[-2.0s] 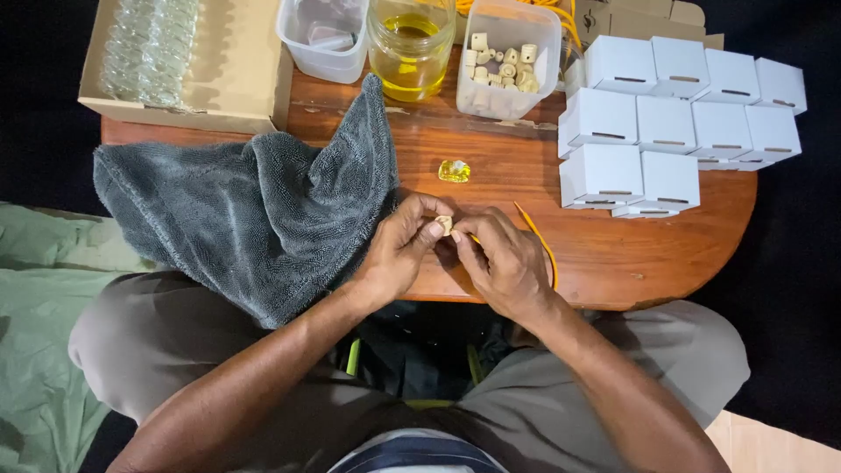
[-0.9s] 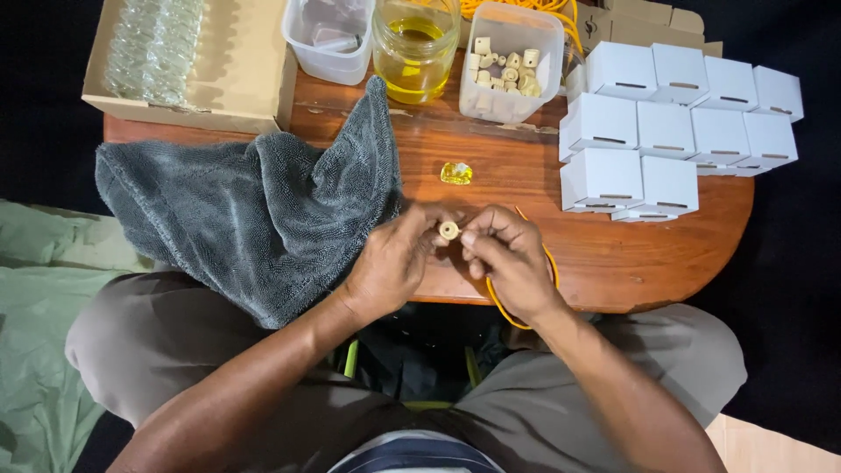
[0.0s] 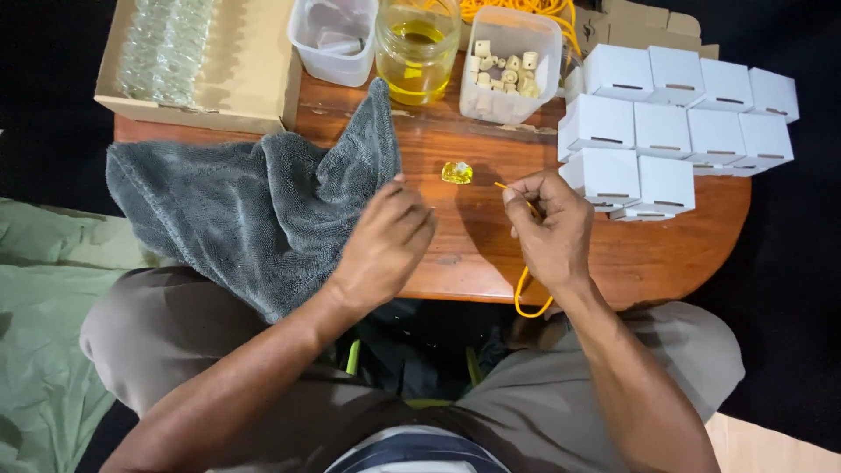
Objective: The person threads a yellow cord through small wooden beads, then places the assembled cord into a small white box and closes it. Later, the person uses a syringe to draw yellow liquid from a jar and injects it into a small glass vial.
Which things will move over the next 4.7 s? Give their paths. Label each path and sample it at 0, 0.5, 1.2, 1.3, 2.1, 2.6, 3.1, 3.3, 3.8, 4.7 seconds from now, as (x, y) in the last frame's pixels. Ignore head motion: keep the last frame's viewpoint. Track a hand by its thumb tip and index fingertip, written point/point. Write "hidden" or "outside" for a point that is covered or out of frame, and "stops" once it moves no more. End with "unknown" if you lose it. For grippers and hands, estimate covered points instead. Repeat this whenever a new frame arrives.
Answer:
yellow cord: (520, 292) (524, 302) (524, 307) (524, 310) (528, 318) (521, 316) (524, 314) (528, 307) (553, 300) (524, 305)
wooden cap bead: (436, 221) (435, 220) (447, 206) (458, 193) hidden hidden hidden hidden hidden hidden
wooden cap bead: hidden hidden hidden hidden hidden hidden hidden (569, 29) (520, 138) (510, 121)
left hand: (434, 223)/(436, 219) (436, 220)/(435, 214) (445, 209)/(451, 197) (458, 198)/(464, 182) (500, 45)/(511, 32) (480, 50)/(487, 61) (500, 36)/(501, 43) (557, 45)/(572, 10) (516, 143)/(517, 125) (503, 131)/(511, 109)
right hand: (514, 197)/(510, 194) (499, 211)/(498, 209) (506, 215)/(510, 216) (498, 223)/(502, 210) (495, 224)/(501, 221) (496, 235)/(493, 221) (508, 220)/(500, 219) (515, 209)/(512, 206) (554, 181)/(547, 182) (497, 202)/(489, 200)

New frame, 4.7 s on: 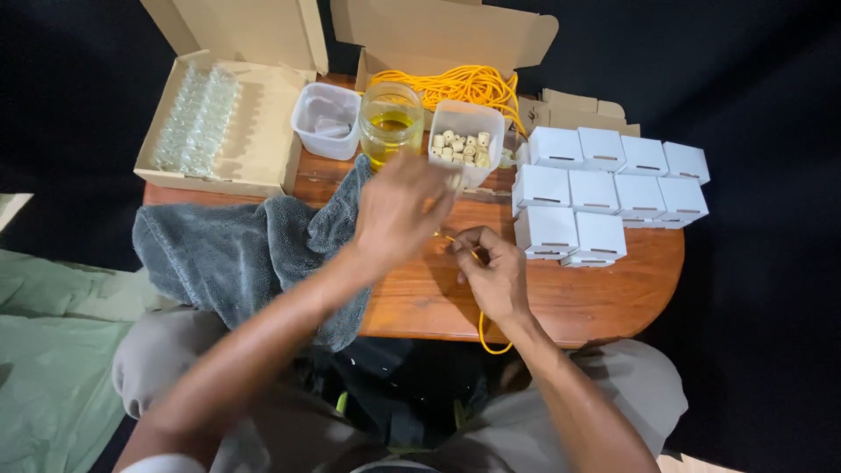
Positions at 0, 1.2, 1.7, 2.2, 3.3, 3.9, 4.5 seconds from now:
yellow cord: (484, 336) (496, 334) (495, 336) (510, 324) (527, 292) (518, 292) (516, 291)
left hand: (451, 191)/(454, 175) (455, 132)/(455, 132) (446, 129)/(449, 131) (489, 160)/(508, 141) (424, 251)/(436, 244) (422, 252)/(433, 245) (431, 262)/(437, 248)
right hand: (458, 248)/(450, 246) (473, 242)/(472, 242) (474, 244)/(475, 245) (504, 225)/(501, 226) (447, 261)/(445, 266) (441, 265)/(437, 268) (443, 266)/(439, 270)

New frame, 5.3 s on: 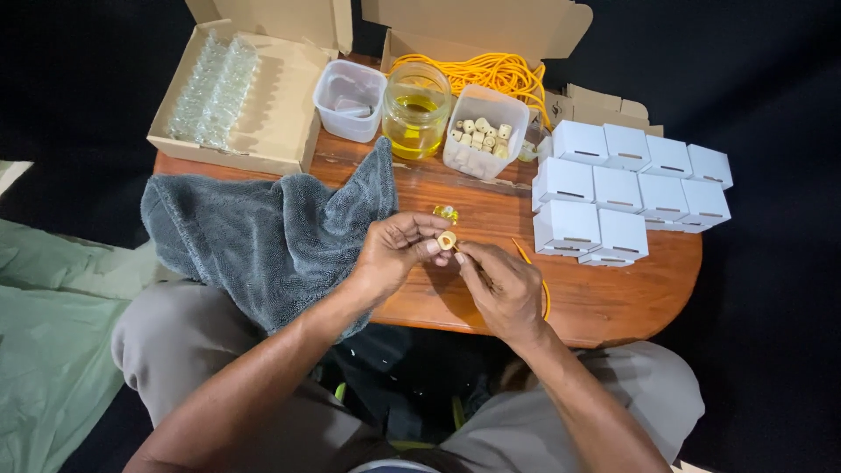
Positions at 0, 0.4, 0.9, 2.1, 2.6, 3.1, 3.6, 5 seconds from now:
yellow cord: (544, 289) (546, 290) (539, 282) (401, 234) (405, 233) (421, 250) (419, 286) (455, 269)
wooden cap bead: (447, 240) (451, 245) (453, 253) (439, 257) (449, 253) (456, 249) (449, 243) (466, 238)
small glass vial of yellow liquid: (445, 214) (445, 214) (445, 214) (445, 214) (445, 214) (445, 214) (445, 214) (451, 242)
left hand: (442, 244)/(448, 222) (447, 251)/(450, 233) (449, 254)/(450, 238) (331, 163)/(340, 164) (325, 161)/(332, 164) (423, 220)/(425, 214) (446, 224)/(451, 230) (463, 250)/(465, 234)
right hand: (464, 251)/(460, 247) (466, 252)/(464, 250) (459, 258)/(461, 246) (441, 264)/(442, 256) (450, 262)/(451, 249) (456, 263)/(457, 248) (450, 247)/(452, 233) (470, 242)/(465, 230)

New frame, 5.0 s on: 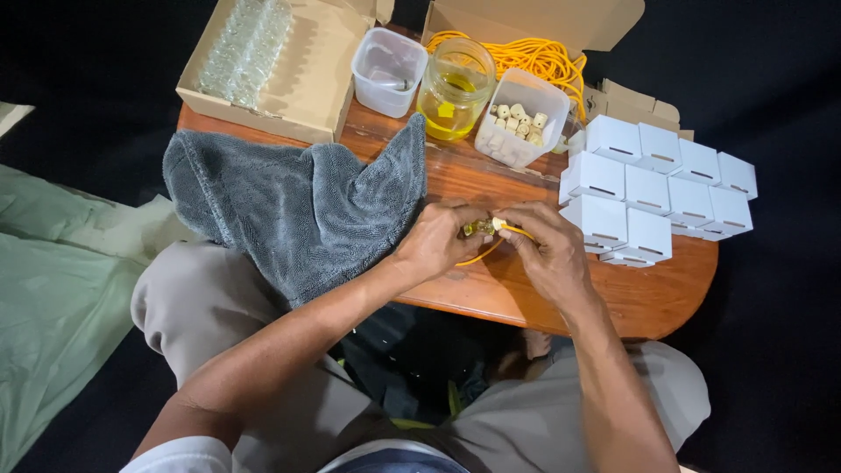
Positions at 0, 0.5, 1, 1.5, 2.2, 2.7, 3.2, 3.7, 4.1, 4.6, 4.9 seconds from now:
yellow cord: (484, 254) (488, 261) (492, 237) (468, 224) (453, 224) (445, 217) (421, 210) (474, 239) (473, 242) (490, 223) (482, 249)
wooden cap bead: (499, 223) (500, 221) (472, 234) (432, 209) (400, 202) (385, 194) (388, 215) stops
small glass vial of yellow liquid: (477, 227) (466, 206) stops
left hand: (488, 236)/(490, 221) (466, 216)/(467, 193) (469, 228)/(477, 223) (429, 200)/(434, 198) (394, 192)/(405, 189) (382, 180)/(390, 179) (478, 252)/(483, 248) (461, 234)/(469, 229) (466, 241)/(474, 237) (427, 221)/(439, 225) (491, 261)/(509, 234)
right hand: (502, 228)/(498, 216) (498, 224)/(495, 209) (470, 254)/(481, 212) (505, 241)/(495, 235) (501, 245)/(492, 235) (501, 240)/(496, 235) (484, 253)/(485, 244) (492, 251)/(492, 230) (481, 248)/(479, 238) (566, 219)/(554, 226) (497, 246)/(492, 252)

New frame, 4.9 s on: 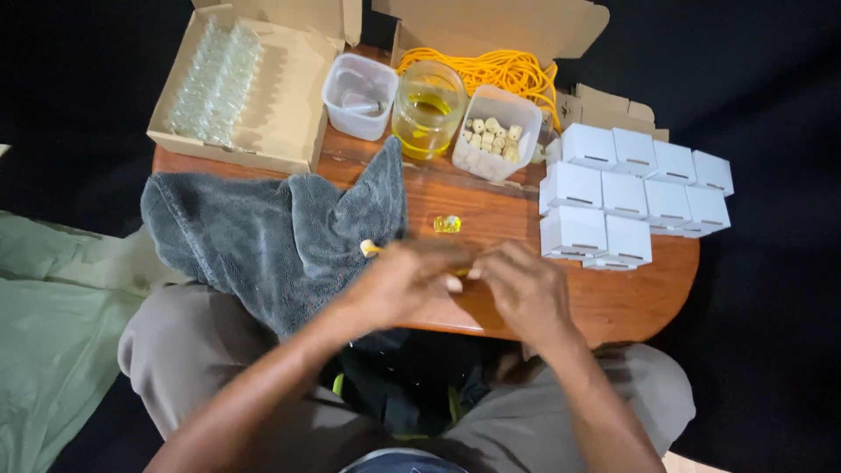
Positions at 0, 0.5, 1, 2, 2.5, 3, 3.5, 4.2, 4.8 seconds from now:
yellow cord: (463, 272) (461, 274) (450, 251) (394, 273) (458, 257) (468, 261) (466, 261) (463, 261) (388, 260)
left hand: (471, 286)/(487, 257) (452, 285)/(459, 277) (437, 260)/(451, 250) (456, 328)/(443, 336) (450, 271)/(460, 262) (457, 275)/(464, 263) (454, 268)/(463, 261) (454, 271)/(453, 273) (447, 273)/(445, 280)
right hand: (478, 266)/(473, 274) (473, 268)/(473, 271) (481, 126)/(471, 127) (478, 125)/(484, 126) (505, 104)/(501, 95) (481, 256)/(478, 242) (475, 257)/(474, 249) stops

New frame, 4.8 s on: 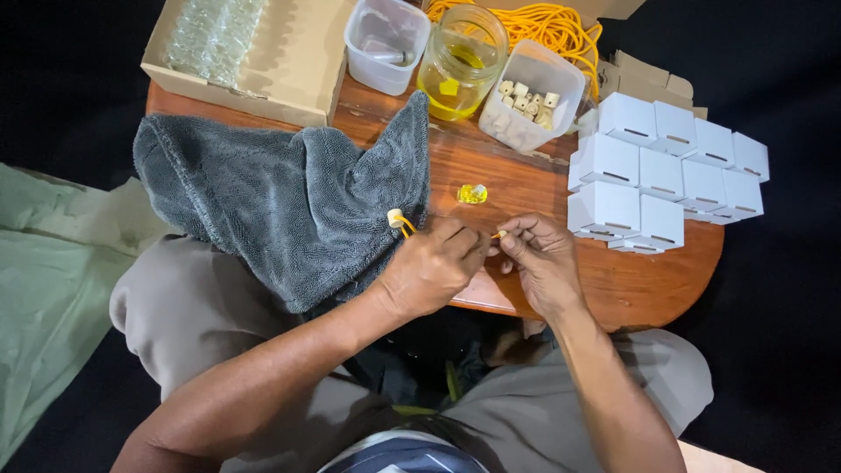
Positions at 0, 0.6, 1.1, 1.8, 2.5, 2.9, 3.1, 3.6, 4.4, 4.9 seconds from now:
yellow cord: (410, 229) (405, 223) (407, 223) (570, 243) (503, 245) (520, 245) (543, 224) (534, 227) (519, 233) (527, 242)
wooden cap bead: (396, 217) (396, 217) (396, 217) (441, 228) (486, 240) (494, 237) (521, 212) (506, 219) (506, 233) (506, 235)
small round wooden bead: (502, 234) (493, 239) (491, 236) (487, 231) (499, 234) (506, 236) (535, 212) hidden hidden hidden
small glass vial of yellow liquid: (472, 194) (472, 194) (472, 194) (472, 194) (472, 194) (472, 194) (472, 194) (481, 228) (477, 235) (479, 236)
left hand: (474, 247)/(471, 254) (484, 248)/(478, 251) (498, 240)/(507, 228) (487, 237)/(490, 237) (485, 234)/(489, 208) (484, 221)/(483, 202) (473, 216)/(466, 172) (487, 240)/(488, 220) (484, 246)/(490, 224) (485, 245)/(493, 228)
right hand: (502, 236)/(503, 228) (489, 246)/(496, 234) (503, 239)/(502, 234) (691, 218)/(697, 220) (495, 249)/(497, 232) (499, 241)/(505, 226) (525, 219)/(531, 207) (511, 223)/(503, 208) (493, 241)/(511, 229) (492, 253)/(499, 213)

